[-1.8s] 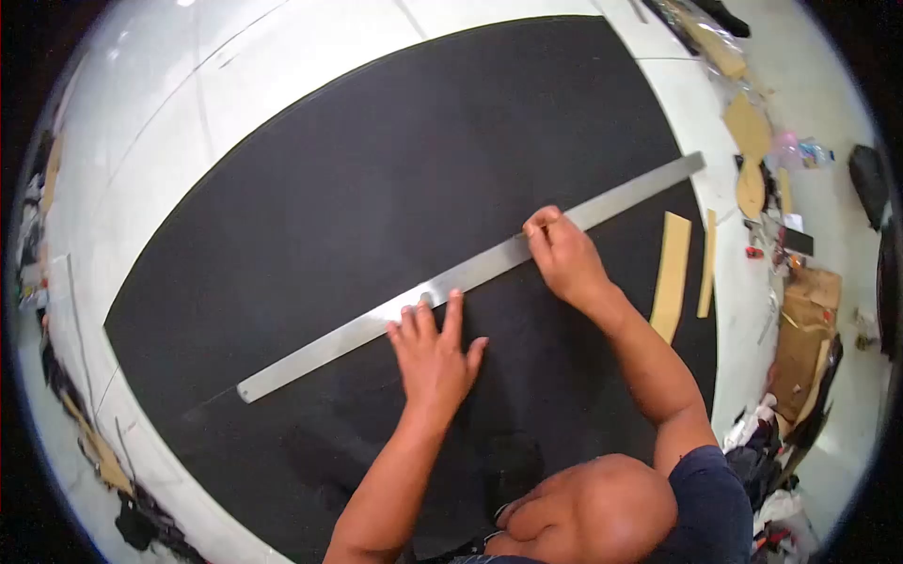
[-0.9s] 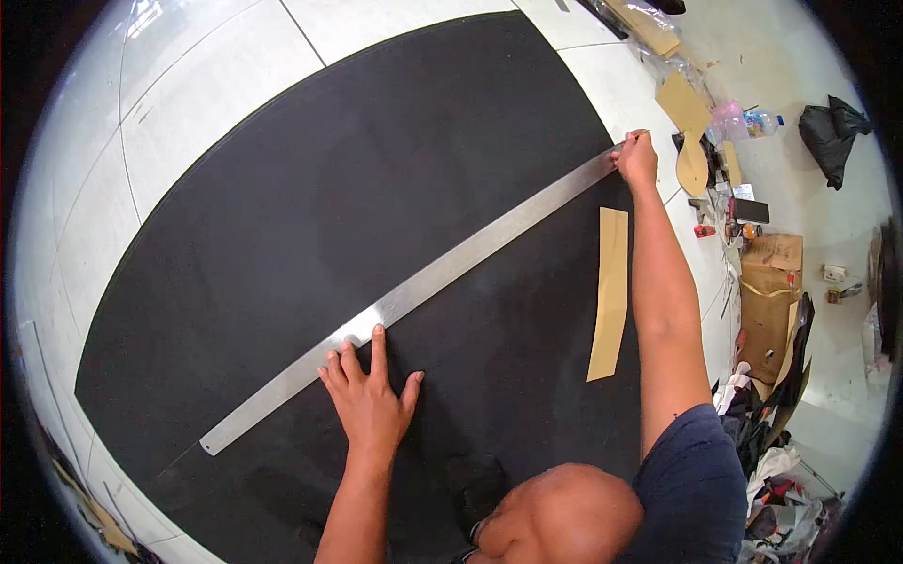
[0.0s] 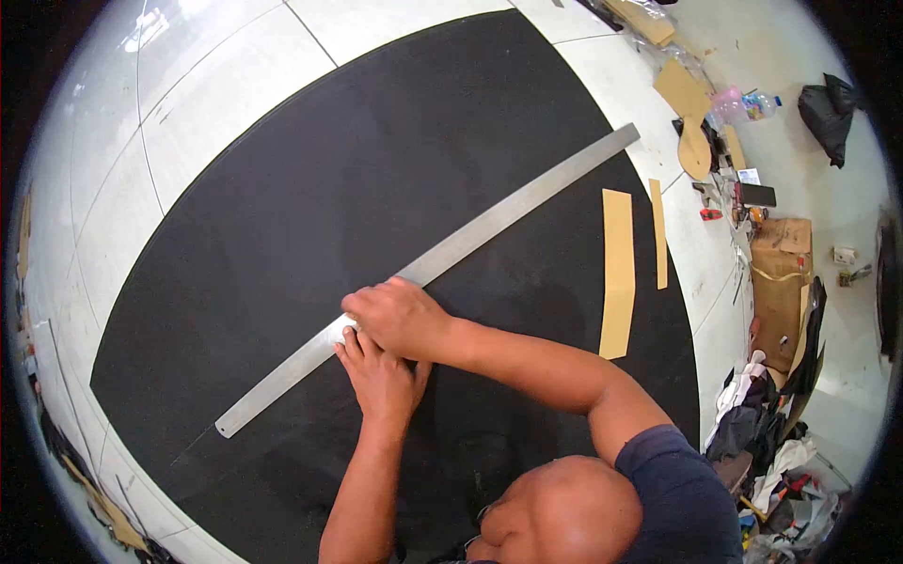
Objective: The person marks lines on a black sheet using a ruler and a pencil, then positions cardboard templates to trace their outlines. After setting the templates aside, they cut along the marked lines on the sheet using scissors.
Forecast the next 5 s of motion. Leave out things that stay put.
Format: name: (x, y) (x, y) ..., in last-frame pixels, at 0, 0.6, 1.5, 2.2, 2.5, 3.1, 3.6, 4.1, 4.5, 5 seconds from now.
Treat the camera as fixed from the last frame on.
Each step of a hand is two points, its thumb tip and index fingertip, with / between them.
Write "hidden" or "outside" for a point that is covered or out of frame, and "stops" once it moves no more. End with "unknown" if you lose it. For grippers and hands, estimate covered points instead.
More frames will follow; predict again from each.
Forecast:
long steel ruler: (427, 266) (365, 233) (215, 311) stops
thin yellow pencil: (529, 171) (427, 229) hidden hidden (147, 481) (239, 483) (248, 485) (167, 502) (168, 495) (169, 494)
narrow cardboard strip template: (659, 234) (659, 234) (665, 207) (574, 127) (159, 477) (207, 515) (187, 514) (185, 512) stops
left hand: (426, 353)/(386, 317) (343, 333)/(309, 298) (188, 529)/(170, 514) (260, 559)/(242, 548) (196, 540)/(179, 503) (204, 522)/(198, 521) (192, 508)/(186, 512) stops
right hand: (358, 323)/(357, 310) (414, 246)/(417, 222) (661, 236)/(662, 231) (588, 135)/(595, 135) (167, 490)/(160, 481) (253, 498)/(247, 492) (255, 491)/(249, 490) (187, 514)/(177, 514) (179, 504)/(169, 500) (178, 504)/(170, 498)

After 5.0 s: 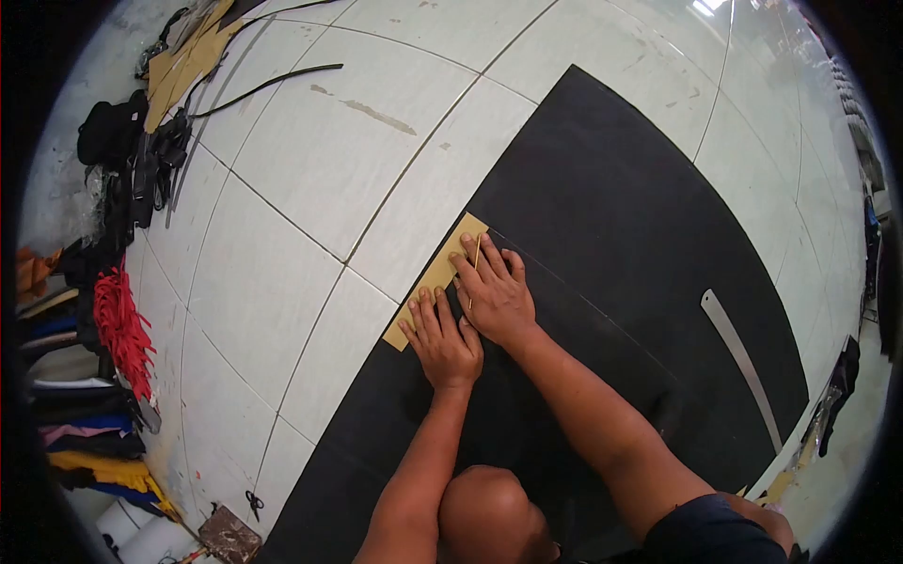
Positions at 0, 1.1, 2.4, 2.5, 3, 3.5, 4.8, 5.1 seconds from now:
thin yellow pencil: (476, 261) (475, 260) (475, 265) (475, 263) (474, 261) (481, 254) hidden (386, 320)
right hand: (460, 281)/(457, 256) (462, 284)/(459, 255) (457, 281)/(453, 255) (457, 281)/(452, 255) (459, 283)/(455, 256) (466, 283)/(460, 256) (383, 352)/(378, 346) (381, 331)/(376, 321)

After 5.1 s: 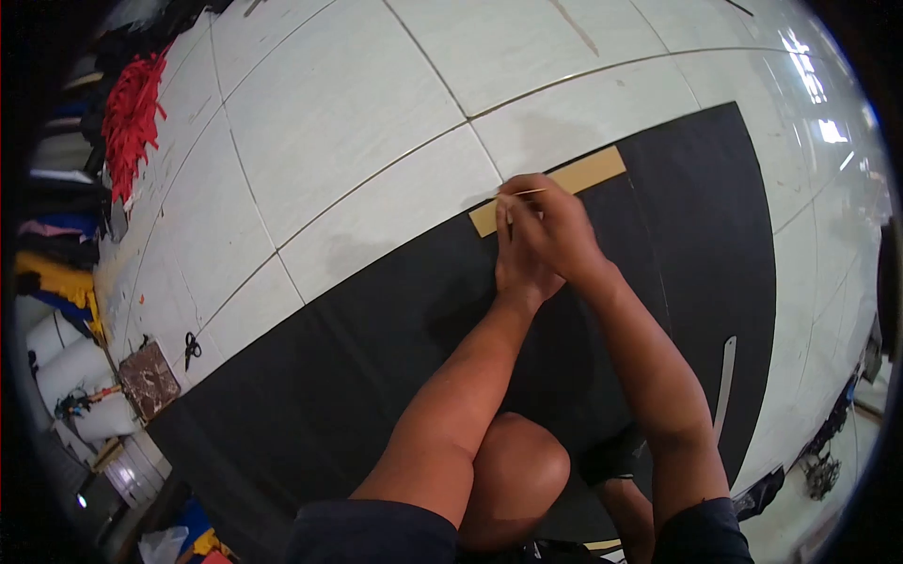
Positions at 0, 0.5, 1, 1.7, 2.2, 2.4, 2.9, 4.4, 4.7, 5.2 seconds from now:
thin yellow pencil: (522, 193) (660, 424) (612, 549) (576, 528) (603, 516) (604, 513) (601, 510) (606, 524) (607, 523) (606, 551)
narrow cardboard strip template: (553, 185) (561, 186) (570, 211) (616, 501) (639, 493) stops
left hand: (567, 247)/(551, 203) (561, 227)/(556, 192) (573, 239)/(555, 208) (610, 504)/(625, 498) (633, 497)/(660, 486) (635, 497)/(662, 486) (636, 497)/(663, 486) (625, 497)/(662, 485) stops
right hand: (509, 201)/(508, 189) (652, 438)/(654, 429) (609, 546)/(611, 544) (561, 527)/(573, 527) (589, 518)/(601, 514) (590, 514)/(601, 512) (590, 510)/(599, 508) (607, 524)/(608, 521) (607, 523)/(609, 521) (607, 550)/(610, 547)

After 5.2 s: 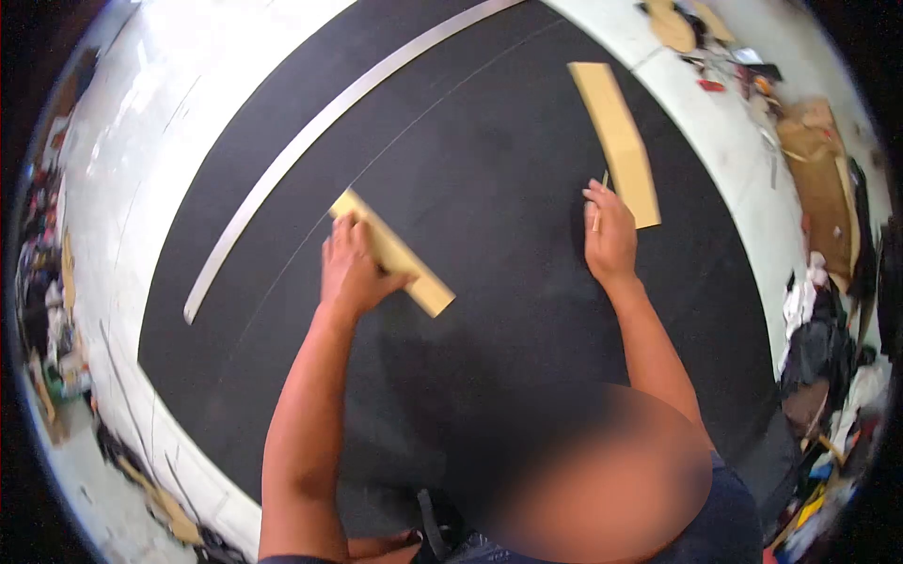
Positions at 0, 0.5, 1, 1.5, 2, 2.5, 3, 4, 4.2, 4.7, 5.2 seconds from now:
thin yellow pencil: (600, 200) (639, 169) (666, 147) (662, 155) (664, 151) (662, 159) (665, 123) (649, 111) (653, 116) (629, 123) (628, 118)
narrow cardboard strip template: (392, 252) (496, 193) (587, 105) (602, 68) (600, 55) (595, 53) (596, 53) (601, 60) (602, 61) (597, 62) (597, 68)
wide creased cardboard strip template: (619, 142) (730, 248) (731, 233) stops
left hand: (409, 278)/(361, 222) (505, 212)/(456, 159) (587, 111)/(554, 73) (600, 80)/(571, 46) stops
right hand: (591, 204)/(589, 191) (705, 264)/(713, 257) (648, 162)/(659, 146) (648, 160)/(657, 145) (647, 160)/(656, 145) (646, 161)/(657, 146) (662, 119)/(651, 116) (647, 111)/(647, 107) (652, 121)/(653, 115) (619, 122)/(620, 113) (619, 117)/(620, 111)

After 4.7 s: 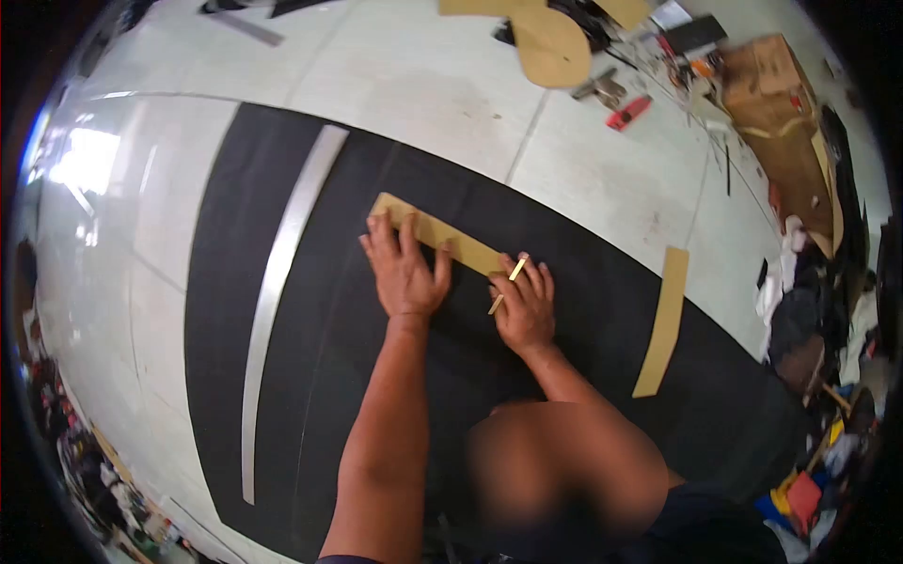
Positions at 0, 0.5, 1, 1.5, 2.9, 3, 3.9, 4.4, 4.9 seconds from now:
long steel ruler: (267, 305) (254, 314) (272, 352) (327, 458) (380, 508) (380, 512) (381, 515) (384, 512) (391, 502)
thin yellow pencil: (508, 285) (505, 283) (561, 366) (511, 453) (423, 502) (424, 511) (424, 513) (429, 499) (429, 501)
narrow cardboard strip template: (443, 238) (446, 254) (529, 339) (570, 444) stops
left hand: (442, 242)/(408, 210) (253, 422)/(232, 420) (301, 477)/(279, 465) (384, 549)/(360, 538) outside outside outside outside outside
right hand: (496, 291)/(495, 276) (493, 290)/(494, 275) (550, 370)/(558, 351) (496, 464)/(495, 450) (427, 505)/(418, 498) (427, 514)/(418, 508) (431, 515)/(419, 511) (432, 501)/(421, 495) (431, 504)/(421, 500)

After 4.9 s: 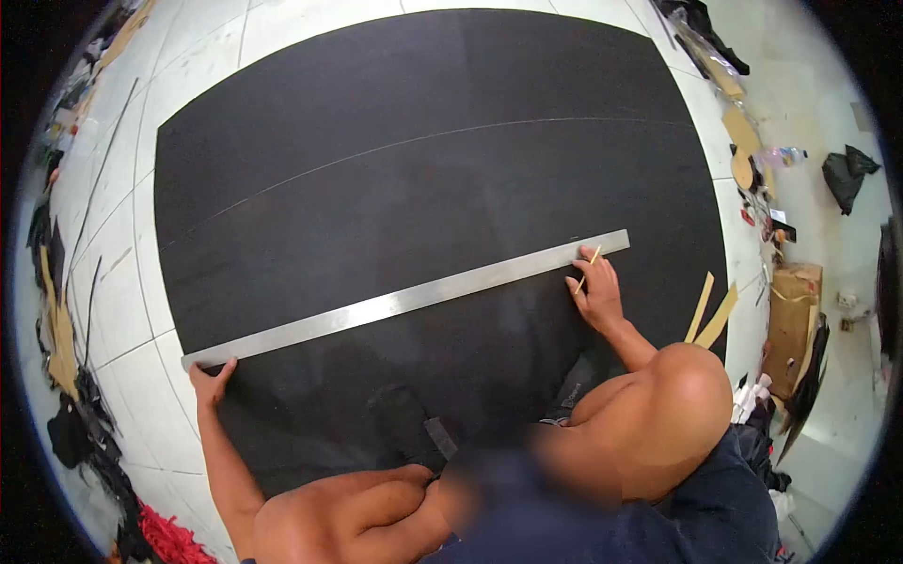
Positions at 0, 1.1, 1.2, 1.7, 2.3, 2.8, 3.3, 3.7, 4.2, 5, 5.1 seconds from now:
long steel ruler: (412, 298) (409, 296) (398, 300) (362, 310) (361, 311) (399, 300) (396, 306) (324, 324) (250, 354) (355, 320) (394, 315)
thin yellow pencil: (588, 268) (587, 264) (587, 264) (589, 262) (589, 264) (588, 264) (597, 211) (275, 236) (179, 351) hidden hidden
right hand: (571, 281)/(578, 263) (572, 278)/(577, 258) (573, 278)/(577, 258) (579, 273)/(578, 256) (580, 275)/(580, 257) (575, 276)/(579, 259) (592, 231)/(585, 212) (265, 246)/(256, 237) (178, 357)/(177, 352) (264, 339)/(264, 335) (305, 328)/(303, 322)

